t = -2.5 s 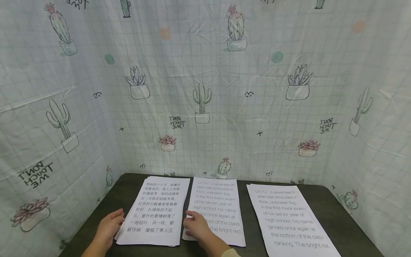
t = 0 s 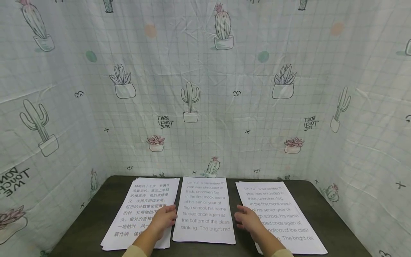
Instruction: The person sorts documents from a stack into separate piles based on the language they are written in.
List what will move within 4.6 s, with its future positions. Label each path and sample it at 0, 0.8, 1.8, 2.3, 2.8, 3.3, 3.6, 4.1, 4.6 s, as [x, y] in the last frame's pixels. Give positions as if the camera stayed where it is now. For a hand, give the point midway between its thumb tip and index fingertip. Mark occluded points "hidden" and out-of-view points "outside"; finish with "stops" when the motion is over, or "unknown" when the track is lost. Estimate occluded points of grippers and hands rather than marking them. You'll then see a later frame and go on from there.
white sheet with English text: [205, 208] [206, 209] [209, 210] [208, 201] [216, 197] [234, 197] [245, 197] [260, 199] [270, 202]
left hand: [183, 209] [185, 216] [191, 223] [188, 215] [195, 210] [213, 208] [224, 207] [239, 210] [250, 213]
right hand: [243, 209] [243, 216] [244, 214] [243, 210] [251, 207] [270, 208] [282, 210] [297, 212] [309, 214]

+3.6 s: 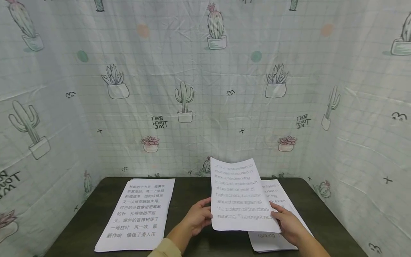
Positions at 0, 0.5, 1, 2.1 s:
white sheet with English text: [240, 195] [254, 197] [264, 199] [269, 212]
left hand: [220, 206] [234, 209] [246, 211] [253, 222]
right hand: [276, 207] [291, 208] [303, 210] [306, 217]

